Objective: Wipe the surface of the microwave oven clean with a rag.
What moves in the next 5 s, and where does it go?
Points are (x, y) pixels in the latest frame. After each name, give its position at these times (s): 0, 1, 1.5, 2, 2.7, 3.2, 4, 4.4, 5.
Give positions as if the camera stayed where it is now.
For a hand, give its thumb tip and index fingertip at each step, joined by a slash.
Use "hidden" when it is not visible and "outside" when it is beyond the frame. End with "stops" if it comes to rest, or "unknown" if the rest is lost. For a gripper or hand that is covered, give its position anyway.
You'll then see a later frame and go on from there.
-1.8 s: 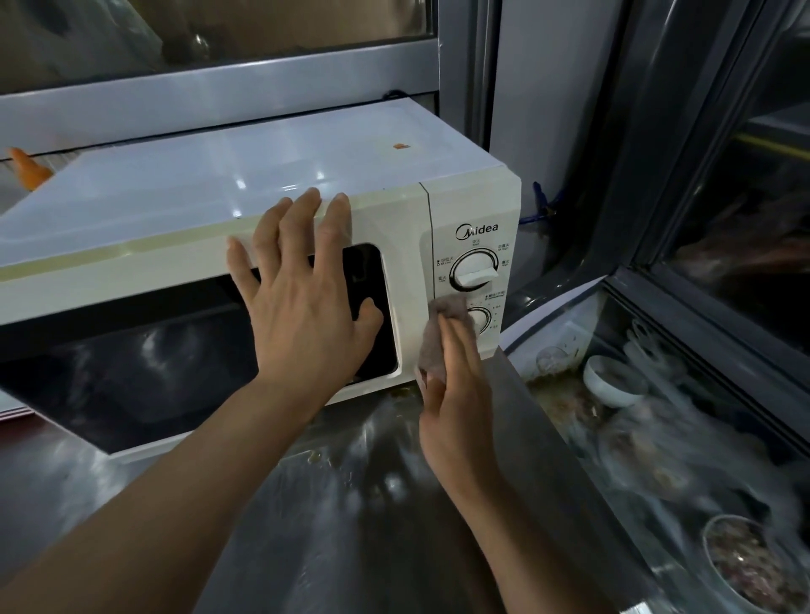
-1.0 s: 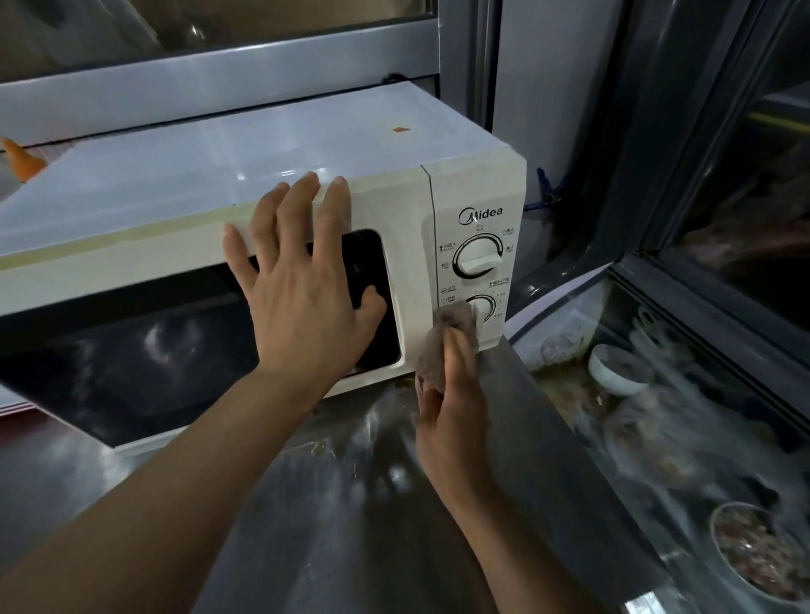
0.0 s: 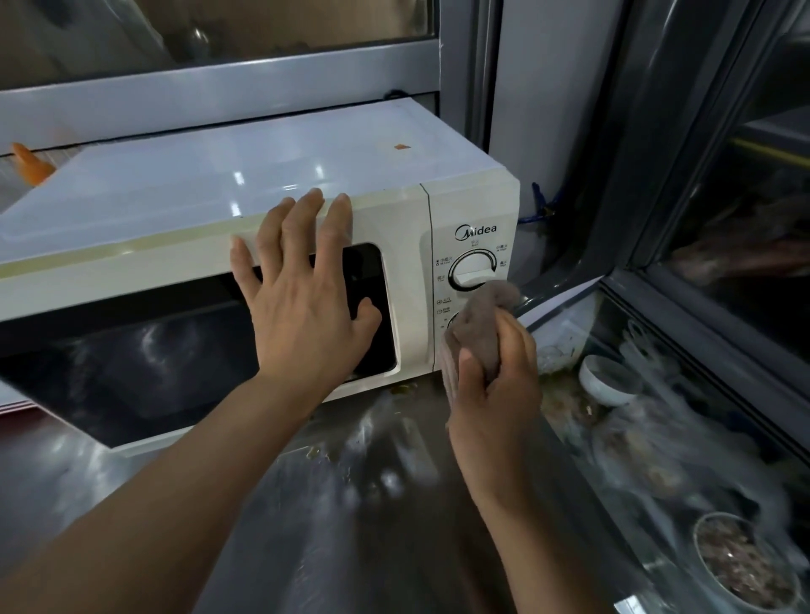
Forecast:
gray-brown rag: (477, 328) (470, 368) (481, 358) (433, 314) (416, 327) (409, 285) (405, 308) (406, 304) (409, 352)
left hand: (365, 301)/(339, 201) (365, 293)/(336, 199) (361, 296)/(339, 199) (340, 306)/(338, 201) (327, 293)/(328, 197) (332, 288)/(331, 194) (332, 293)/(333, 196) (336, 292)/(332, 198) (332, 301)/(332, 199)
right hand: (473, 348)/(482, 303) (473, 382)/(467, 363) (479, 364)/(497, 334) (427, 320)/(426, 298) (406, 368)/(415, 313) (383, 296)/(408, 286) (400, 319)/(405, 305) (392, 317)/(401, 307) (397, 360)/(407, 351)

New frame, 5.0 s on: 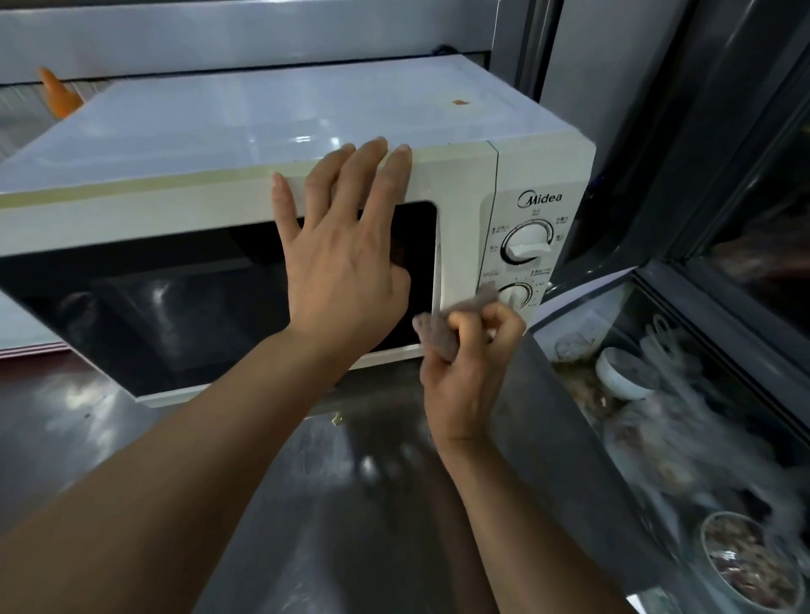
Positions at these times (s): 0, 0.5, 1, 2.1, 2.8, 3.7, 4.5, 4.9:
gray-brown rag: (448, 324) (456, 279) (441, 352) (471, 345) (393, 365) (461, 371) (323, 415) (327, 429)
left hand: (381, 261)/(394, 148) (384, 254)/(394, 143) (379, 258)/(394, 146) (382, 257)/(394, 145) (380, 260)/(393, 144) (291, 277)/(305, 167) (182, 299)/(178, 173) (173, 291)/(183, 179)
right hand: (434, 331)/(447, 322) (437, 287)/(457, 277) (422, 341)/(450, 345) (473, 336)/(469, 336) (401, 353)/(411, 350) (440, 413)/(449, 365) (328, 424)/(314, 385) (339, 442)/(318, 415)

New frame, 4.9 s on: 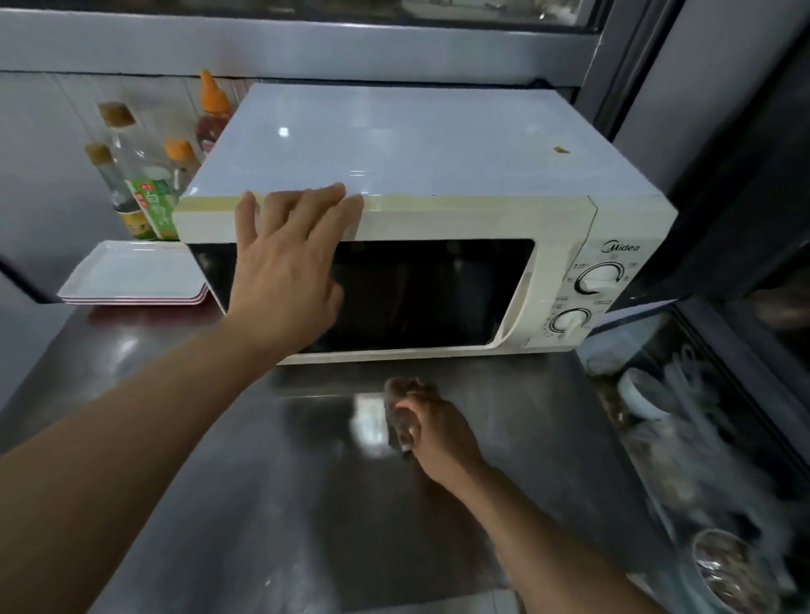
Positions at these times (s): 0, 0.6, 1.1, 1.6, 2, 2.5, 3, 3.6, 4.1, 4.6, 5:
gray-brown rag: (401, 405) (517, 245) (508, 260) (481, 266) (458, 332) (461, 264) (425, 343) (392, 292) (472, 273) (412, 347) (452, 258)
left hand: (325, 284)/(349, 200) (294, 254)/(325, 204) (295, 233)/(325, 197) (308, 226)/(327, 201) (312, 226)/(325, 206) (305, 232)/(324, 205) (310, 230)/(322, 208) (295, 241)/(324, 205) (274, 251)/(309, 201) (276, 259)/(303, 205) (274, 256)/(305, 206)
right hand: (411, 417)/(393, 392) (500, 277)/(533, 232) (499, 280)/(528, 243) (465, 285)/(512, 240) (442, 347)/(487, 319) (438, 288)/(480, 248) (400, 358)/(451, 331) (380, 332)/(381, 290) (463, 280)/(503, 260) (404, 351)/(427, 333) (444, 267)/(469, 250)

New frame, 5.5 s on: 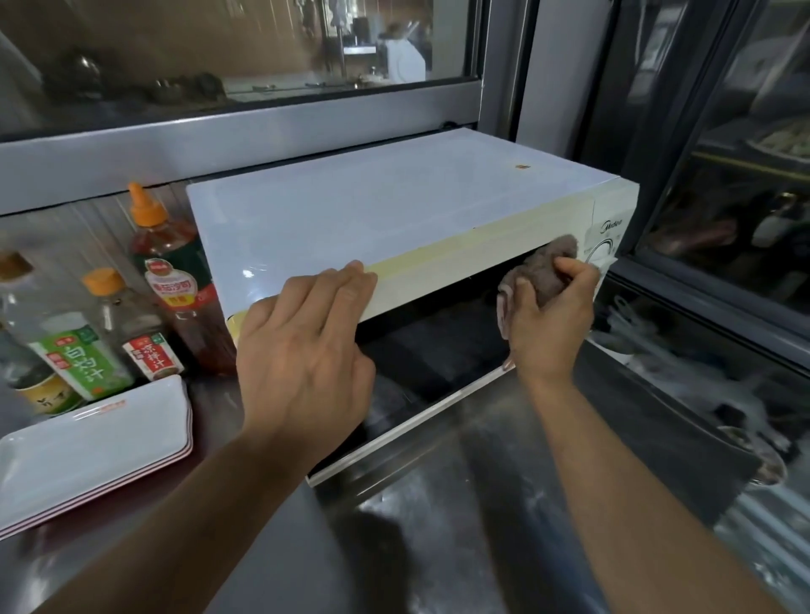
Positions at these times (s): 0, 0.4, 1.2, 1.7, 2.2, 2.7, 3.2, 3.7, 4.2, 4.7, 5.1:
gray-brown rag: (534, 276) (439, 322) (389, 349) (291, 398) (302, 454) (322, 485) (421, 425) (458, 405) (511, 338) (486, 354) (466, 338)
left hand: (344, 349)/(359, 280) (333, 354)/(346, 272) (202, 404)/(241, 302) (207, 412)/(243, 296) (199, 420)/(244, 297) (211, 418)/(247, 298) (241, 412)/(247, 308) (255, 404)/(249, 311) (271, 407)/(253, 311) (274, 398)/(250, 311) (272, 405)/(255, 313)
right hand: (530, 276)/(556, 260) (433, 325)/(451, 307) (379, 348)/(397, 325) (273, 386)/(301, 366) (291, 444)/(309, 439) (310, 481)/(325, 481) (411, 425)/(419, 413) (463, 399)/(468, 382) (516, 332)/(514, 320) (487, 361)/(491, 344) (463, 336)/(481, 311)

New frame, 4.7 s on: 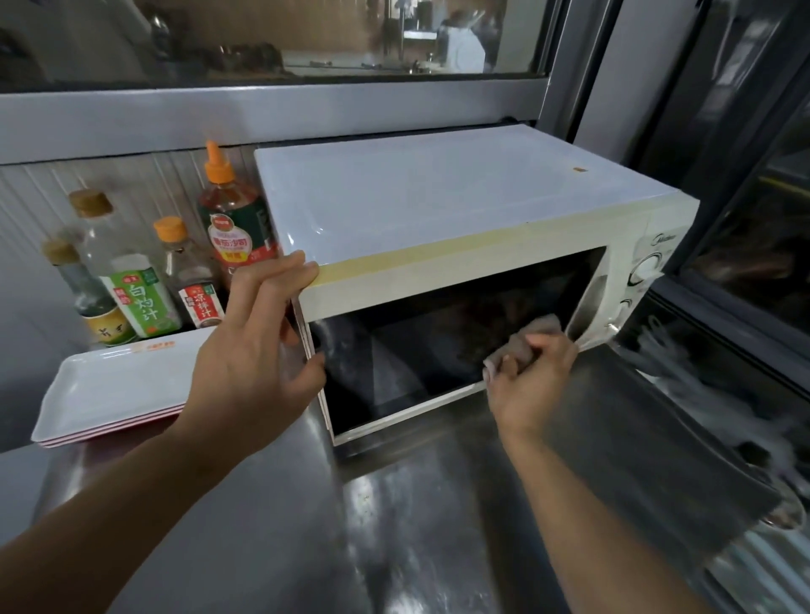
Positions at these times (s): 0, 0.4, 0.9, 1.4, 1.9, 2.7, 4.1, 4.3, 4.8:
gray-brown rag: (515, 348) (500, 328) (453, 393) (442, 336) (383, 352) (331, 364) (335, 316) (401, 303) (553, 263)
left hand: (322, 353)/(311, 270) (316, 360)/(315, 273) (317, 357)/(315, 271) (311, 362)/(313, 267) (290, 364)/(310, 265) (264, 371)/(312, 261) (259, 334)/(291, 248) (296, 295)/(310, 251) (488, 278)/(498, 226)
right hand: (515, 355)/(522, 339) (497, 326)/(519, 304) (455, 389)/(469, 376) (435, 332)/(458, 322) (372, 332)/(414, 324) (323, 330)/(360, 326) (340, 308)/(343, 281) (400, 298)/(406, 266) (544, 263)/(555, 230)

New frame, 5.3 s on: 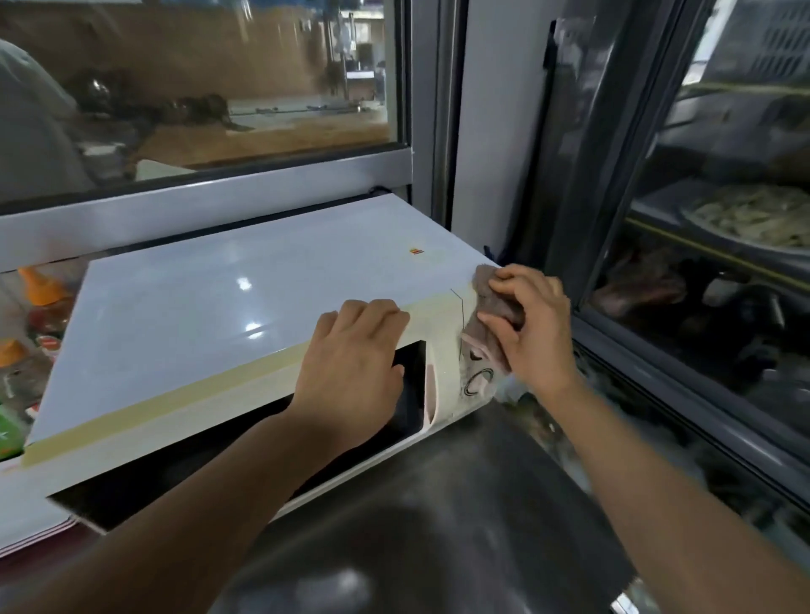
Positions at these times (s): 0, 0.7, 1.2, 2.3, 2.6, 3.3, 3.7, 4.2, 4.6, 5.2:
gray-brown rag: (490, 317) (514, 360) (497, 403) (431, 439) (403, 452) (328, 487) (221, 549) (136, 603) outside outside
left hand: (396, 363)/(404, 312) (412, 348)/(417, 310) (410, 356)/(417, 312) (252, 432)/(270, 356) unknown
right hand: (483, 313)/(491, 287) (504, 337)/(504, 325) (491, 382)/(492, 371) (435, 435)/(451, 419) unknown

